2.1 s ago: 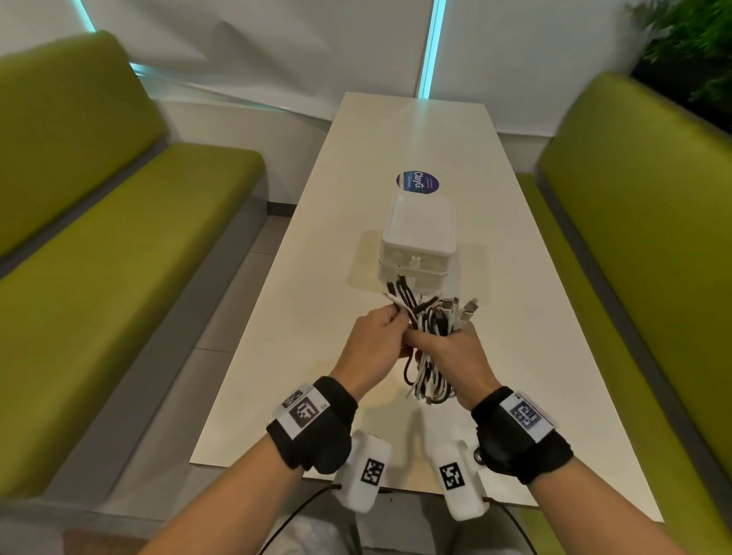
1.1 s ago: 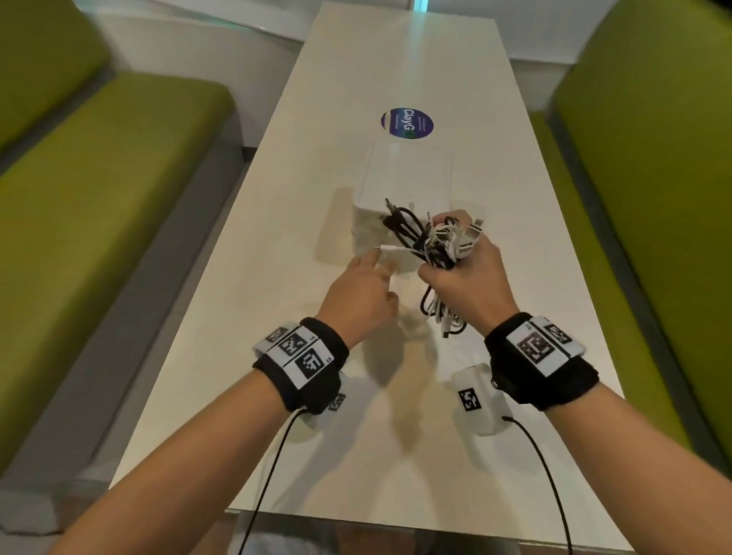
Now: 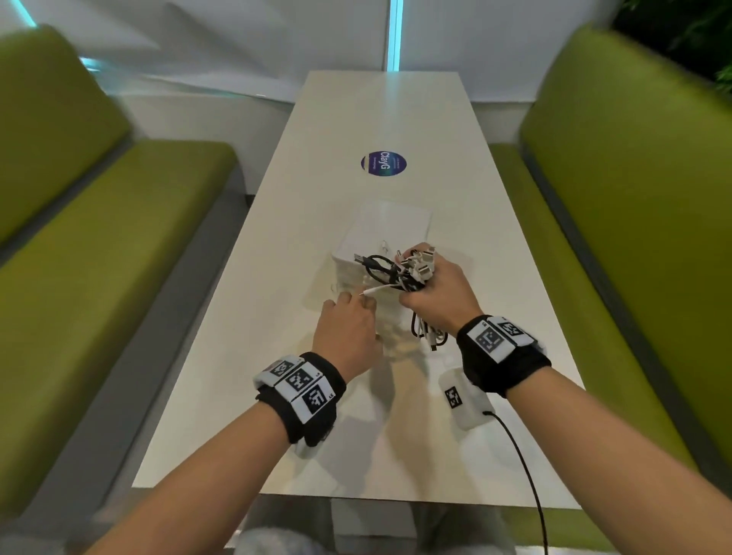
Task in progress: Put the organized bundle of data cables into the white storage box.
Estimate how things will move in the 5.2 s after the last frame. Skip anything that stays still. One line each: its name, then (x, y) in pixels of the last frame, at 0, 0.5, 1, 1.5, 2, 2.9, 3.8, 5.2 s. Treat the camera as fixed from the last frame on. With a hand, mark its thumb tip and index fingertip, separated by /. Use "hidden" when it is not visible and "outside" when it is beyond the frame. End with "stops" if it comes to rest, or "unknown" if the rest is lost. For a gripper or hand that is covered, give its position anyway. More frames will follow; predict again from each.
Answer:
bundle of black and white data cables: (409, 284) (402, 309) (399, 314) (372, 342) (364, 335) (372, 345) (378, 351) (377, 346)
white plastic storage box: (383, 244) (360, 273) (356, 273) (375, 270) (367, 267) stops
clear plastic drawer: hidden (369, 363) (369, 386) (356, 385) stops
left hand: (375, 330)/(369, 306) (378, 387)/(387, 364) (369, 401)/(383, 388) (341, 344)/(357, 285) (338, 337)/(354, 284) (354, 341)/(349, 296) (352, 327)/(352, 293) (358, 326)/(352, 292)
right hand: (405, 295)/(404, 270) (404, 322)/(398, 291) (400, 325)/(396, 298) (387, 358)/(375, 326) (381, 348)/(379, 346) (369, 352)/(391, 322) (370, 353)/(400, 319) (367, 352)/(409, 312)

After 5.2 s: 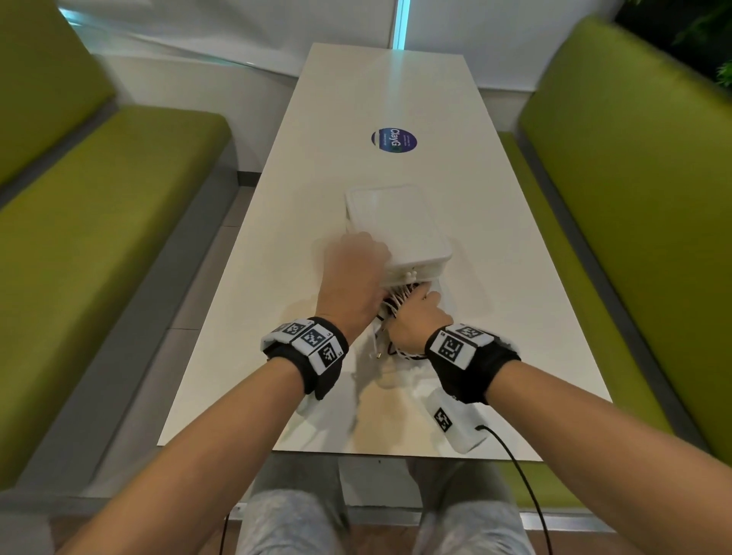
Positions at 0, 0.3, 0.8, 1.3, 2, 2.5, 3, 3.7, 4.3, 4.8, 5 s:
bundle of black and white data cables: (399, 315) (398, 311) (397, 310) (395, 301) (395, 300) (397, 296) (393, 289) stops
clear plastic drawer: (412, 338) (412, 338) (412, 338) (405, 315) (404, 302) (408, 298) (407, 292) (400, 296) stops
left hand: (381, 294)/(378, 259) (381, 299)/(384, 256) (390, 309)/(386, 250) (391, 342)/(384, 244) (384, 348)/(384, 243) (388, 339)/(388, 246) (391, 329)/(392, 243) (393, 314)/(390, 251) (372, 299)/(388, 248) stops
right hand: (389, 319)/(430, 282) (388, 302)/(432, 274) (398, 336)/(413, 293) (383, 326)/(406, 279) (399, 346)/(394, 279) (409, 344)/(405, 288) (416, 334)/(404, 291) (407, 318)/(432, 267) (407, 299)/(418, 246) (408, 296)/(420, 255) (411, 307)/(420, 258)

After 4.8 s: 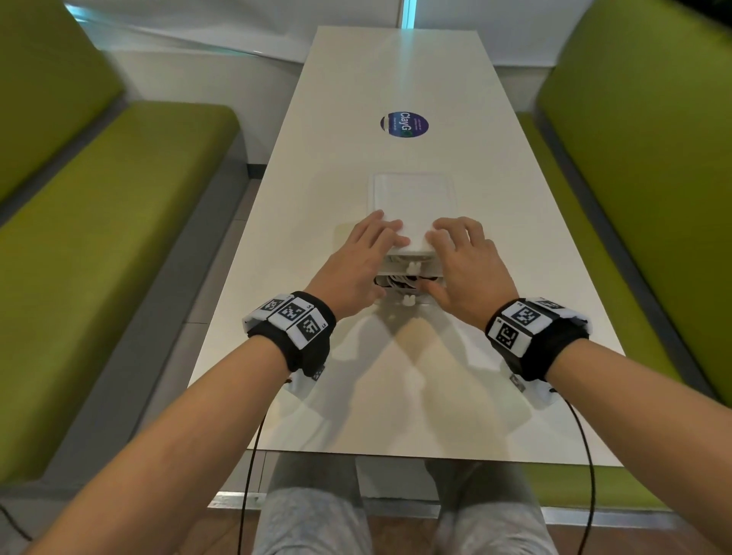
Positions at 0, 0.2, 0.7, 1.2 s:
left hand: (382, 295)/(399, 244) (381, 290)/(400, 243) (370, 269)/(401, 239) (395, 288)/(371, 226)
right hand: (421, 288)/(433, 245) (424, 300)/(433, 248) (440, 286)/(436, 246) (426, 278)/(449, 250)

